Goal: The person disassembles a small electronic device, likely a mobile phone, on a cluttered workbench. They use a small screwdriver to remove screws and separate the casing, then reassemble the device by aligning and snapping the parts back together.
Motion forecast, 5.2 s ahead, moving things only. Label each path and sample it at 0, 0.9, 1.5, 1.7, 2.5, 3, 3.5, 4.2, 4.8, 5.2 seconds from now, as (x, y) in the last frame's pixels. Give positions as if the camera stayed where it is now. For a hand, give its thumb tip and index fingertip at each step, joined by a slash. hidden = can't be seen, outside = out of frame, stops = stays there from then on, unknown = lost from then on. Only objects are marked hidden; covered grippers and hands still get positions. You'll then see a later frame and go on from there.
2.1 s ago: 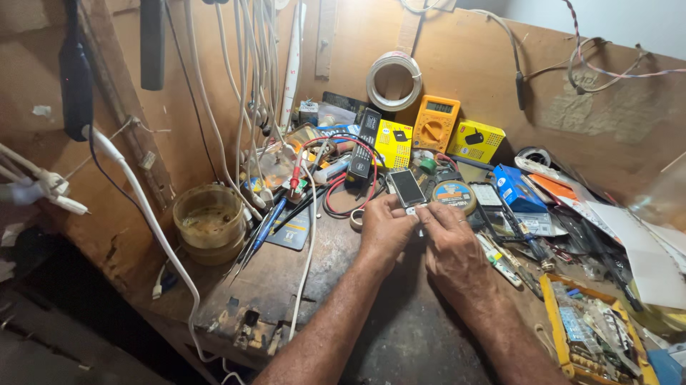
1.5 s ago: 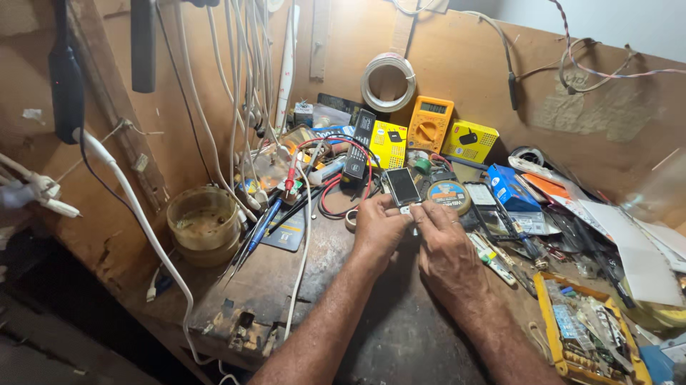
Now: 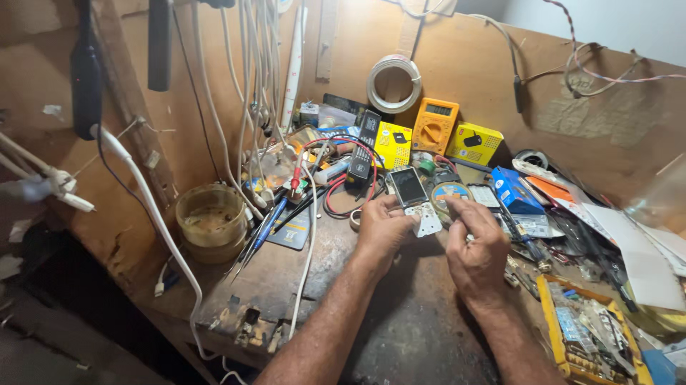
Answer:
phone circuit board with screen and white keypad: (416, 202) (419, 203) (440, 222) (431, 230) (434, 243) (434, 244) (433, 243) (424, 233) stops
left hand: (418, 218)/(420, 201) (419, 216)/(419, 202) (390, 186)/(402, 211) (391, 176)/(391, 177) (426, 237)/(398, 203) (425, 239)/(396, 205) (424, 239)/(397, 204) (412, 213)/(393, 193) (408, 211)/(393, 195) (397, 198)/(391, 190)
right hand: (464, 221)/(450, 196) (426, 227)/(440, 210) (436, 245)/(458, 225) (428, 254)/(449, 230) (431, 257)/(444, 237) (430, 256)/(442, 235) (430, 257)/(443, 237) (422, 255)/(441, 233) (424, 256)/(429, 237) (424, 258)/(425, 236)

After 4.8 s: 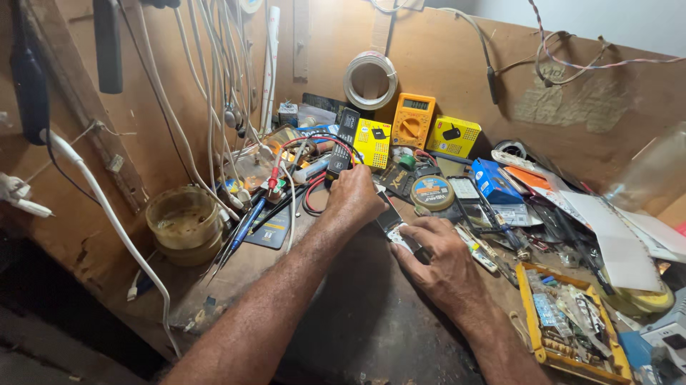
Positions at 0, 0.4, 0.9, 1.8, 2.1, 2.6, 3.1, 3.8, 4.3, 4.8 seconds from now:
left hand: (384, 206)/(369, 191) (373, 195)/(367, 187) (375, 193)/(367, 186) (372, 197)/(364, 189) (372, 197)/(361, 184) (373, 197)/(363, 186) stops

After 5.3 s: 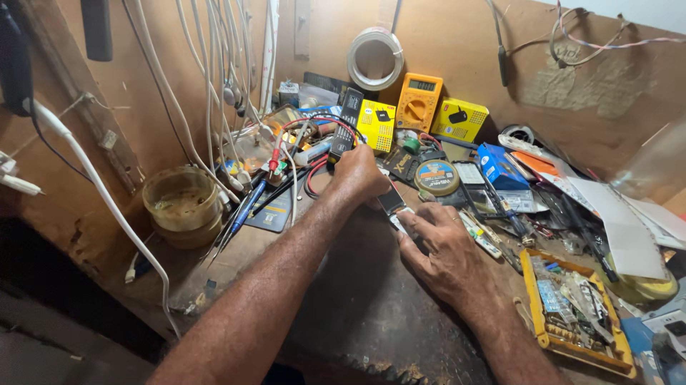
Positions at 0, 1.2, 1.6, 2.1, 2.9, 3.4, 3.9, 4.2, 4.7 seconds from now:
phone circuit board with screen and white keypad: (397, 212) (400, 218) (398, 209) (399, 209) (402, 211) (404, 202) stops
left hand: (383, 182)/(367, 168) (380, 202)/(384, 202) (379, 239)/(402, 198) (384, 221)/(388, 190) (376, 212)/(376, 192) (403, 206)/(396, 207) (396, 206)/(392, 200) (399, 209)/(393, 203) (401, 211)/(392, 200)
right hand: (401, 240)/(400, 214) (428, 221)/(428, 211) (414, 239)/(426, 214) (408, 241)/(428, 220) (408, 239)/(430, 222) (410, 229)/(434, 212) (440, 203)/(426, 208) (424, 215)/(421, 214) (426, 215)/(422, 216)

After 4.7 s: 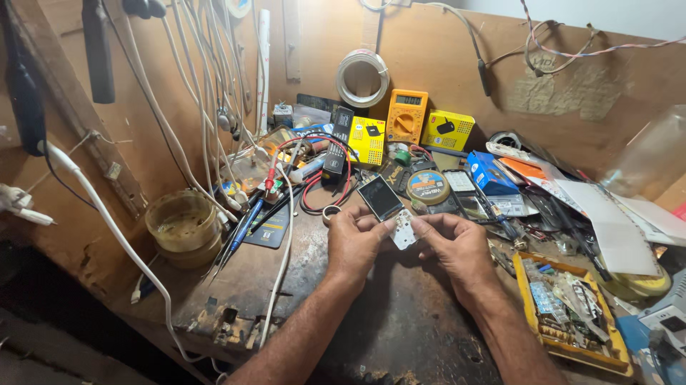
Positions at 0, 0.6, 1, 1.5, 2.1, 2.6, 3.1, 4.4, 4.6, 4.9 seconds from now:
phone circuit board with screen and white keypad: (390, 213) (392, 213) (394, 212) (396, 210) (396, 210) (393, 208) (391, 211) (404, 219) (403, 219) (411, 221)
left hand: (392, 222)/(384, 212) (398, 226)/(386, 217) (396, 224)/(384, 213) (387, 209)/(386, 210) (394, 221)/(387, 209) (390, 208)/(379, 207) (376, 200)/(375, 206) (389, 210)/(385, 217) (391, 212)/(386, 220) (385, 207)/(381, 217)
right hand: (416, 225)/(413, 226) (416, 228)/(414, 227) (417, 226)/(415, 226) (420, 222)/(418, 225) (420, 222)/(418, 225) (417, 219)/(418, 216) (417, 224)/(415, 225) (398, 240)/(413, 204) (400, 239)/(414, 202) (401, 235)/(421, 211)

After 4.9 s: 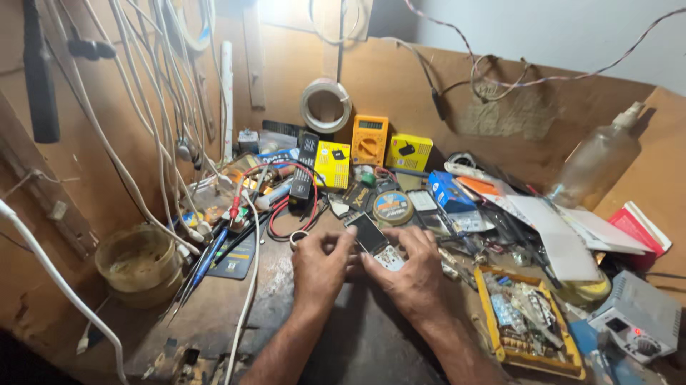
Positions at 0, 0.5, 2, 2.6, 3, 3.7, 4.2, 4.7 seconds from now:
phone circuit board with screen and white keypad: (376, 244) (374, 252) (376, 260) stops
round tin with blue and orange label: (392, 207) (392, 207) (334, 175) (286, 191) stops
black plastic phone housing frame: hidden hidden (397, 210) (397, 210) (398, 204) (330, 206) (345, 267) (342, 262)
left hand: (351, 231)/(348, 241) (320, 220)/(319, 222) (349, 186)/(324, 155) (351, 193)/(345, 180) (415, 234)/(405, 214) (317, 189)/(332, 200) (316, 215)/(328, 221) (309, 223)/(316, 221)
right hand: (366, 258)/(385, 234) (364, 267)/(383, 242) (411, 225)/(425, 219) (434, 224)/(445, 217) (436, 222)/(448, 216) (411, 221)/(419, 223) (381, 239)/(387, 235) (382, 245)/(381, 236)

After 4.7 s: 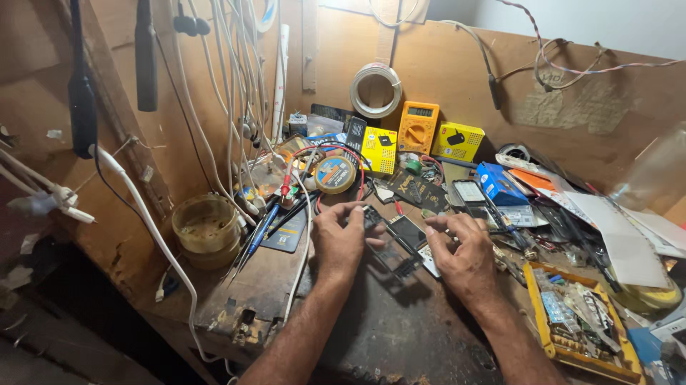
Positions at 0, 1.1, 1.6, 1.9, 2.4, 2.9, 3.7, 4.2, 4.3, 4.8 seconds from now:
phone circuit board with screen and white keypad: (418, 245) (433, 227) (435, 216) (426, 228) (417, 233) (417, 234) (418, 235) (417, 233) stops
black plastic phone housing frame: (390, 245) (387, 247) (414, 241) (410, 239) (404, 240) (403, 240) (406, 239) (405, 237) stops
left hand: (359, 205)/(365, 204) (353, 205)/(362, 202) (385, 211)/(395, 203) (384, 208)/(399, 208) (378, 205)/(397, 207) (378, 206)/(396, 209) (399, 218)/(392, 207) (380, 203)/(398, 212) (381, 204)/(398, 209) (383, 209)/(400, 209)
right hand: (431, 233)/(429, 224) (423, 239)/(440, 223) (437, 226)/(439, 217) (416, 242)/(433, 221) (408, 246)/(423, 223) (407, 249)/(422, 226) (405, 252)/(420, 225) (401, 242)/(410, 214) (401, 239)/(411, 214) (406, 235)/(408, 216)

